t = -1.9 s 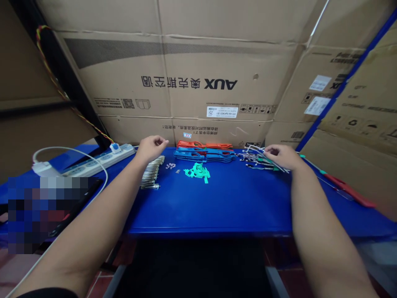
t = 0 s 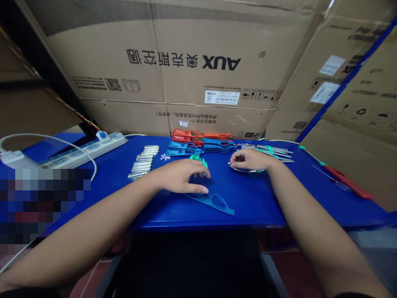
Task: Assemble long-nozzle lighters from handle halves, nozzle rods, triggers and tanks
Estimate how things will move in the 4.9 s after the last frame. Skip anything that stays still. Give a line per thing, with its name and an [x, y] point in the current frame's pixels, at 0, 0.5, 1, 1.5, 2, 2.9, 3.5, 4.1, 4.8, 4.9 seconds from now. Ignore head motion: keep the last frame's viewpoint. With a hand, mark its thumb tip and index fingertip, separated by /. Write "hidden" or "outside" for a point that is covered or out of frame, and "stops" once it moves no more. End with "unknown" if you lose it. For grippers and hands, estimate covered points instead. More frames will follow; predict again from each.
metal nozzle rod with green collar and wires: [252, 171] [235, 176] [235, 185] [233, 187] [231, 197] [232, 200] [231, 196] [232, 190] [235, 198] [235, 199]
left hand: [205, 195]/[208, 182] [212, 173]/[212, 167] [209, 173]/[207, 174] [205, 174]/[203, 174] [205, 205]/[206, 196] [212, 207]/[210, 205] [217, 190]/[213, 188] [206, 184]/[208, 182] [207, 188]/[205, 188] [207, 188]/[205, 187]
right hand: [232, 168]/[232, 167] [216, 171]/[214, 171] [216, 178]/[212, 174] [228, 192]/[223, 188] [228, 206]/[226, 198] [227, 209]/[225, 201] [225, 205]/[223, 197] [228, 198]/[227, 190] [214, 192]/[212, 187] [213, 192]/[210, 188]

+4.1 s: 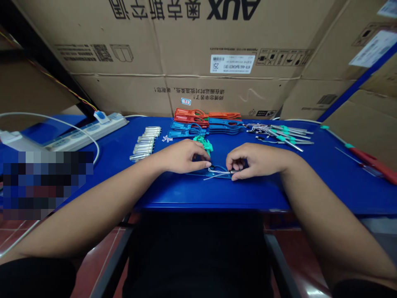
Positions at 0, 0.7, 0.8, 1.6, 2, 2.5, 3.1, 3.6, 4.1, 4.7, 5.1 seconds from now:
metal nozzle rod with green collar and wires: [239, 173] [242, 182] [242, 182] [242, 180] [243, 181] [230, 180] [234, 177] [234, 177] [233, 176] stops
left hand: [210, 167]/[212, 165] [211, 171]/[209, 170] [211, 171]/[208, 170] [206, 167]/[207, 169] [208, 168]/[207, 169] [207, 170]/[214, 175] stops
right hand: [234, 181]/[233, 173] [218, 175]/[216, 170] [217, 175]/[214, 171] [217, 169]/[210, 171] [215, 172]/[210, 174] [223, 184]/[224, 179] [227, 176]/[224, 179] [228, 176]/[221, 178] [225, 176]/[222, 179] [223, 175]/[222, 179] [223, 173]/[222, 177]

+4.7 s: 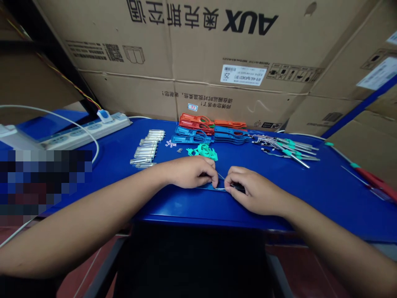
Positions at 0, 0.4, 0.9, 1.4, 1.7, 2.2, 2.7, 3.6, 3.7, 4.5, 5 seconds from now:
blue lighter handle half: [209, 187] [209, 186] [209, 187] [209, 187] [208, 187] [210, 187] [210, 187] [209, 188] [210, 189] [216, 194] [217, 197]
metal nozzle rod with green collar and wires: [237, 190] [237, 188] [237, 191] [236, 189] [235, 189] [236, 190] [237, 191] [237, 193] [239, 193] [244, 197] [243, 197]
left hand: [210, 181]/[216, 189] [210, 181]/[217, 188] [210, 181]/[216, 190] [211, 181]/[215, 189] [211, 181]/[215, 190] [212, 181]/[217, 189] [212, 181]/[217, 190] [210, 182]/[215, 191] [209, 183]/[215, 193] [207, 191]/[218, 202] [209, 196]/[218, 203]
right hand: [229, 188]/[228, 192] [229, 186]/[228, 191] [230, 189]/[228, 193] [228, 188]/[227, 193] [228, 187]/[226, 192] [231, 190]/[229, 194] [230, 192]/[221, 192] [231, 194]/[222, 195] [231, 194]/[223, 196] [231, 199]/[226, 202] [230, 200]/[228, 204]

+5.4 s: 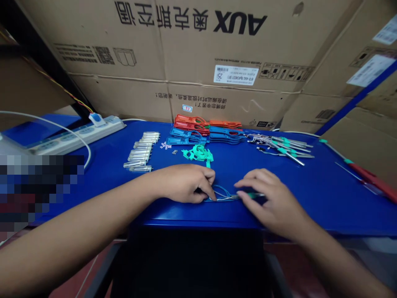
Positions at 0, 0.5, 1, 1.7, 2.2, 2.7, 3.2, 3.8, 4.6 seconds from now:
blue lighter handle half: [215, 197] [217, 196] [215, 197] [215, 198] [216, 196] [207, 192] [208, 192] [208, 185] [215, 186]
metal nozzle rod with green collar and wires: [245, 196] [246, 196] [248, 195] [250, 196] [250, 195] [245, 193] [245, 192] [242, 187] [240, 187]
left hand: [205, 197]/[217, 203] [208, 196]/[219, 201] [209, 198]/[221, 202] [209, 198]/[222, 203] [209, 197]/[221, 202] [210, 186]/[217, 182] [210, 185]/[207, 185] [207, 182]/[208, 183] [216, 191]/[212, 187]
right hand: [240, 194]/[234, 192] [242, 196]/[230, 194] [243, 194]/[232, 196] [241, 198]/[233, 195] [241, 197]/[235, 196] [240, 192]/[234, 195] [239, 192]/[234, 194] [237, 187]/[232, 189] [235, 186]/[230, 188]

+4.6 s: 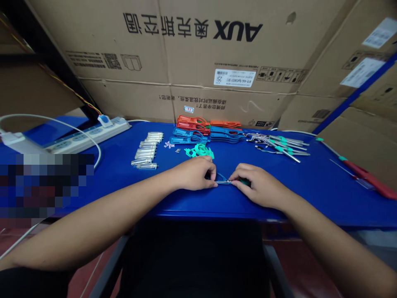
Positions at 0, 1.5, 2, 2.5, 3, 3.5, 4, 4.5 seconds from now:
blue lighter handle half: [216, 181] [199, 174] stops
metal nozzle rod with green collar and wires: [239, 182] [232, 177] stops
green plastic trigger: hidden hidden hidden [201, 144] [204, 143] [206, 145] [208, 149] [208, 153]
left hand: [216, 186]/[213, 182] [195, 139]/[193, 144] [196, 149]/[196, 148] [199, 143]/[200, 147] [201, 146]/[204, 137] [202, 147]/[208, 131] [211, 155]/[208, 158] [208, 146]/[200, 161]
right hand: [234, 181]/[230, 183] [205, 148]/[207, 150] [214, 149]/[210, 147] [209, 145]/[207, 146] [212, 140]/[209, 136] [212, 151]/[203, 141] [211, 157]/[208, 150] [216, 156]/[208, 155]

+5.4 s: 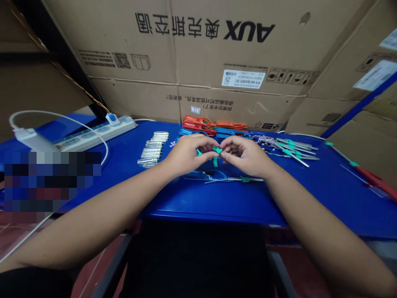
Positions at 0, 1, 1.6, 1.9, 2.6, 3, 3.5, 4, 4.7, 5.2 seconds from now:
blue lighter handle half: [206, 176] [211, 177] [205, 175] [207, 176] [207, 177] [206, 178] [206, 183] [204, 186] stops
metal nozzle rod with green collar and wires: [240, 179] [232, 176] [233, 177] [233, 177] [230, 177] [230, 177] hidden hidden hidden hidden
green plastic trigger: [218, 151] [215, 172] [217, 174] [217, 175] [214, 175] [213, 175] [214, 179] [211, 182] stops
left hand: [217, 155]/[216, 150] [210, 185]/[206, 183] [219, 209]/[216, 200] [215, 197]/[217, 192] [205, 195]/[207, 172] [205, 196]/[207, 173] [203, 188]/[208, 179] [203, 190]/[209, 180] stops
right hand: [221, 156]/[220, 151] [223, 175]/[222, 178] [228, 178]/[227, 182] [227, 178]/[225, 182] [224, 177]/[223, 182] [220, 180]/[220, 184] [214, 180]/[219, 184] [213, 184]/[221, 186] [214, 186]/[220, 189] [222, 187]/[219, 192]

